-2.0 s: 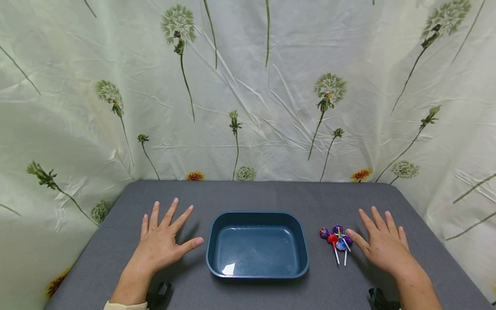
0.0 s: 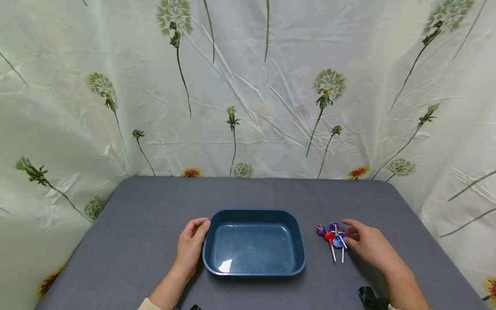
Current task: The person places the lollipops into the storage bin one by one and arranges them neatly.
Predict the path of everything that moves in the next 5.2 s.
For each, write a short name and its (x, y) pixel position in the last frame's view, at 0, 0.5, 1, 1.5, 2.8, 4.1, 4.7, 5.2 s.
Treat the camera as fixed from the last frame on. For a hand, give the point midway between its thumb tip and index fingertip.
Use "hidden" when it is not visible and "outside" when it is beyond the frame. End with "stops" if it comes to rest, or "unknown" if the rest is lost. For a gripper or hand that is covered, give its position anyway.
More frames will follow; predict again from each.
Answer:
purple lollipop: (344, 243) (343, 242) (344, 243) (357, 238) (256, 214) (218, 237) stops
right hand: (342, 231) (343, 234) (343, 234) (357, 229) (251, 204) (217, 233) stops

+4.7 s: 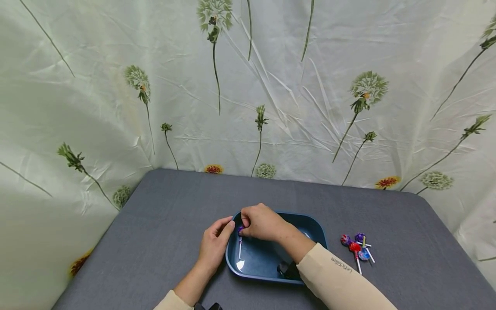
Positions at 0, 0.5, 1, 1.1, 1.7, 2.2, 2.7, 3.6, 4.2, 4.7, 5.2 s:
purple lollipop: (363, 242) (363, 242) (363, 242) (363, 242) (363, 242) (363, 242) (363, 245) (365, 241) (347, 224) (301, 209) (272, 209)
right hand: (241, 233) (240, 230) (258, 213) (272, 210) (367, 225) (361, 236) (361, 239) (367, 233) (348, 218) (303, 202) (272, 201)

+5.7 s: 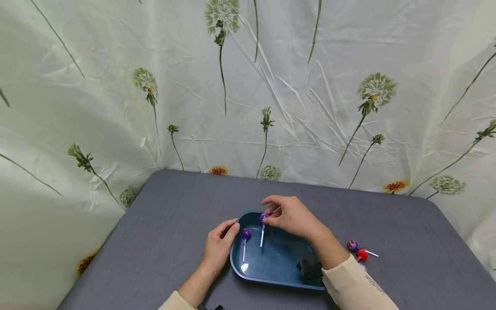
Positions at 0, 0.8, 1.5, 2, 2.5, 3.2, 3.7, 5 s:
purple lollipop: (263, 225) (256, 239) stops
right hand: (259, 214) (248, 217) (249, 232) (250, 234) (252, 237) (255, 230) (303, 206) (360, 253)

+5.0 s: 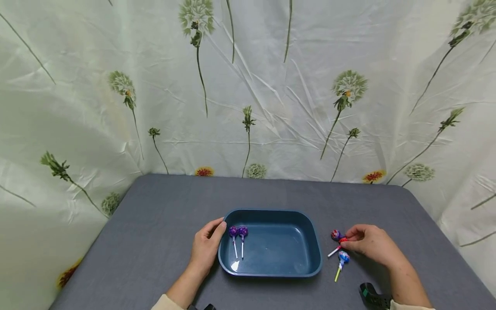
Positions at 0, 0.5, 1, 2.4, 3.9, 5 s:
red lollipop: (341, 245) (341, 240) (326, 230) (254, 229) (248, 237) (250, 237)
right hand: (341, 243) (340, 239) (327, 226) (252, 226) (249, 236) (248, 235)

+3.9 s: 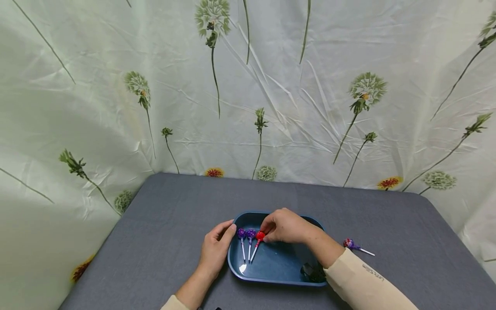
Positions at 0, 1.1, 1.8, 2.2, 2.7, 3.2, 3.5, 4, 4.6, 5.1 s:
right hand: (260, 240) (258, 238) (252, 237) (252, 238) (254, 236) (290, 213) (342, 218) (352, 244) (349, 249) (349, 247)

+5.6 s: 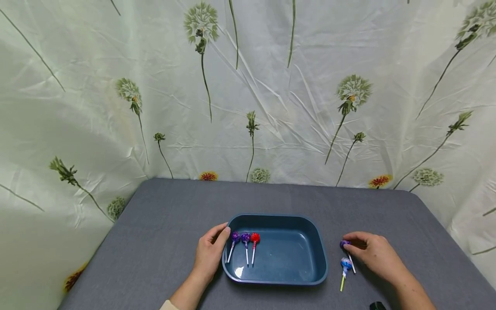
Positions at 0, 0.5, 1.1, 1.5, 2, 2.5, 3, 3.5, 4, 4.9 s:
purple and pink lollipop: (346, 250) (347, 238) (322, 222) (281, 213) (264, 232) (265, 241) stops
right hand: (343, 246) (348, 234) (321, 215) (280, 207) (261, 227) (262, 237) stops

